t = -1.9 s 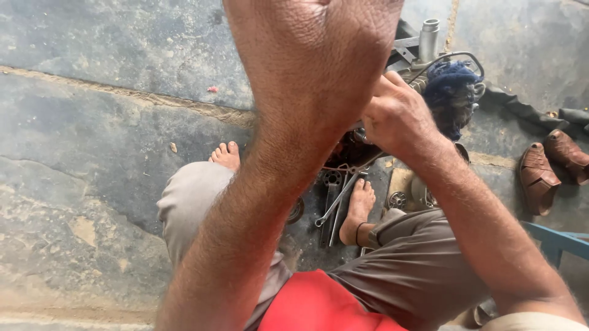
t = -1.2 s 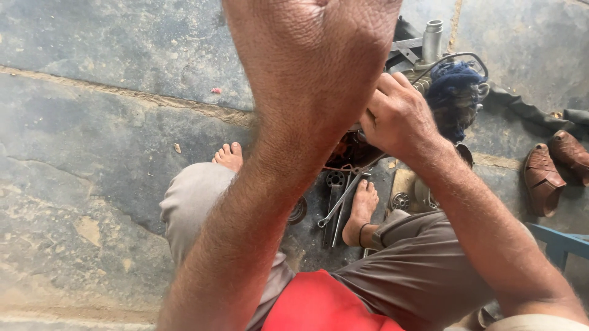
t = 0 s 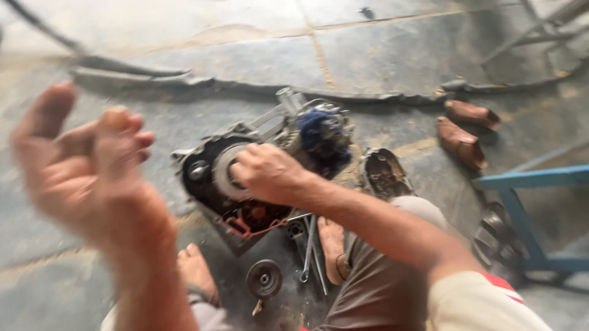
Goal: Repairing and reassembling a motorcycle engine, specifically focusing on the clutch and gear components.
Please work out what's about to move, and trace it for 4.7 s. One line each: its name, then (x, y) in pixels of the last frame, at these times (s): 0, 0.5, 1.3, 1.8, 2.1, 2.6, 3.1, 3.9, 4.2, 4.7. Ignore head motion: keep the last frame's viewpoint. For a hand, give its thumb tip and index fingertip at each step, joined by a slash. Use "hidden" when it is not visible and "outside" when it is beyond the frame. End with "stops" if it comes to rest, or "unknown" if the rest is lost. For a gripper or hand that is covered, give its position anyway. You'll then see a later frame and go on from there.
left hand: (120, 110)/(76, 92) (126, 112)/(100, 98) (77, 120)/(26, 111) (90, 119)/(46, 112) (95, 121)/(51, 107) (96, 120)/(37, 105) (118, 123)/(64, 103) (123, 127)/(71, 111) (129, 129)/(77, 113) (135, 135)/(86, 114)
right hand: (245, 175)/(248, 172) (245, 171)/(250, 165) (242, 171)/(246, 160) (238, 167)/(244, 163) (241, 163)/(243, 160) (240, 167)/(247, 164) (237, 172)/(249, 169) (242, 172)/(246, 171) (241, 170)/(245, 171) (249, 177)/(250, 175)

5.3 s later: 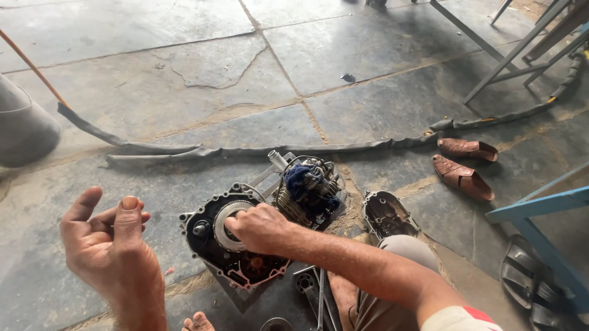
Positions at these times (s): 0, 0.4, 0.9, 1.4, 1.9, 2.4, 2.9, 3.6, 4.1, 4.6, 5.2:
left hand: (127, 202)/(99, 195) (125, 202)/(94, 194) (127, 203)/(97, 194) (119, 203)/(88, 194) (116, 203)/(84, 195) (103, 200)/(64, 194) (105, 195)/(66, 189) (91, 206)/(87, 206) (82, 202)/(85, 210) (81, 198)/(70, 204) (87, 195)/(72, 203)
right hand: (236, 227)/(243, 225) (241, 227)/(245, 226) (238, 227)/(243, 226) (237, 225)/(242, 225) (238, 225)/(243, 225) (223, 212)/(238, 211) (231, 215)/(241, 213) (239, 213)/(237, 207) (233, 208)/(235, 206) (232, 205)/(237, 210) (232, 206)/(241, 210)

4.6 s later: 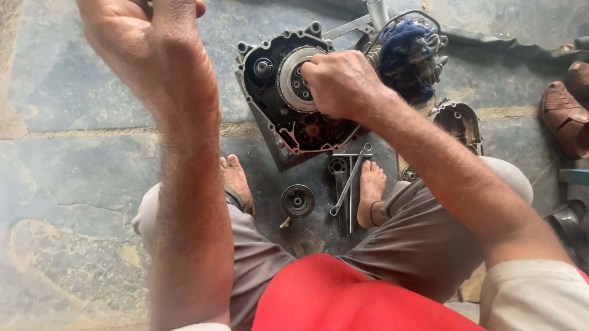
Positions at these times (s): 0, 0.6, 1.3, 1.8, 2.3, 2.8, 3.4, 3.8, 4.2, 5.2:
silver double-ended ring spanner: (350, 181) (350, 181) (350, 181) (350, 181) (350, 181) (350, 181) (353, 182) (354, 182) (364, 177) (378, 99)
left hand: outside outside outside outside (309, 66)/(293, 27) (313, 117)/(299, 44) (309, 115)/(295, 46) (308, 120)/(295, 51) (312, 118)/(292, 43) (311, 115)/(283, 56)
right hand: (317, 76)/(321, 84) (317, 76)/(325, 86) (310, 75)/(324, 85) (317, 81)/(323, 87) (315, 72)/(321, 73) (451, 91)/(444, 101) (349, 180)/(364, 170) (358, 163)/(369, 159) (372, 166)/(372, 167) (355, 86)/(367, 94)

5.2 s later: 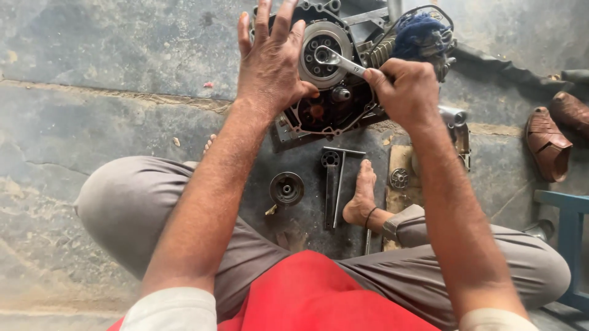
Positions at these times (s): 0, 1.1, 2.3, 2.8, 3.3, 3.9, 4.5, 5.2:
silver double-ended ring spanner: (391, 85) (355, 110) (398, 81) (399, 72) (393, 85) (397, 87) (385, 95) (394, 91)
left hand: (317, 95)/(300, 24) (321, 92)/(300, 21) (320, 95)/(299, 22) (320, 95)/(300, 23) (319, 97)/(306, 22) (310, 85)/(309, 63) (312, 85)/(308, 65) (315, 86)/(316, 49)
right hand: (369, 70)/(379, 82) (342, 92)/(342, 113) (370, 68)/(373, 73) (366, 68)/(381, 70) (364, 72)/(374, 84) (363, 74)/(374, 82) (357, 78)/(368, 96) (369, 69)/(371, 87)

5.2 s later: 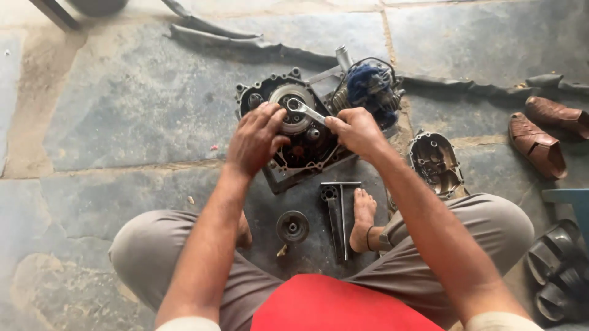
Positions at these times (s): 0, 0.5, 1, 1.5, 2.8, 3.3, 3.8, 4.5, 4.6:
silver double-ended ring spanner: (345, 131) (333, 133) (370, 141) (367, 155) (344, 202) (341, 203) (344, 201) (329, 199) (329, 199)
left hand: (290, 139)/(284, 112) (311, 153)/(270, 93) (302, 155)/(270, 107) (288, 144)/(276, 119) (286, 147)/(276, 105) (292, 147)/(272, 96) (279, 165)/(272, 124) (280, 173)/(276, 129) (280, 172)/(275, 129)
right hand: (329, 118)/(335, 131) (320, 121)/(333, 130) (394, 128)/(377, 148) (389, 163)/(376, 179) (337, 210)/(335, 214) (331, 212)/(335, 211) (341, 205)/(345, 203) (319, 206)/(324, 207) (302, 218)/(307, 216)

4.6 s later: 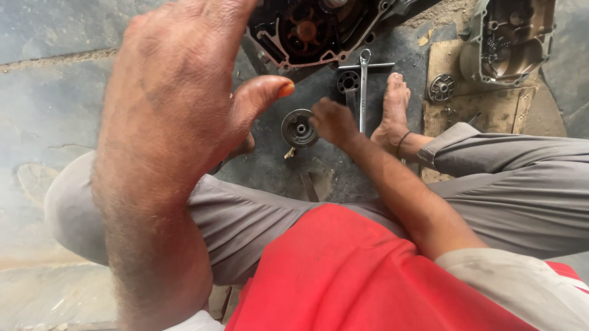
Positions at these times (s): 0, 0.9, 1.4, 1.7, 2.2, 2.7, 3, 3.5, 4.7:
left hand: (280, 92)/outside (274, 94)/outside (274, 108)/(244, 11) (271, 109)/(239, 9) (268, 106)/(235, 4) (268, 107)/(237, 9) (269, 110)/(237, 12) (275, 123)/(255, 28) (286, 149)/(284, 72)
right hand: (314, 117)/(320, 114) (297, 146)/(295, 136) (302, 133)/(296, 133) (299, 125)/(304, 129) (304, 126)/(316, 113) (302, 132)/(314, 124) (312, 118)/(314, 111) (298, 154)/(297, 151) (468, 81)/(479, 72)

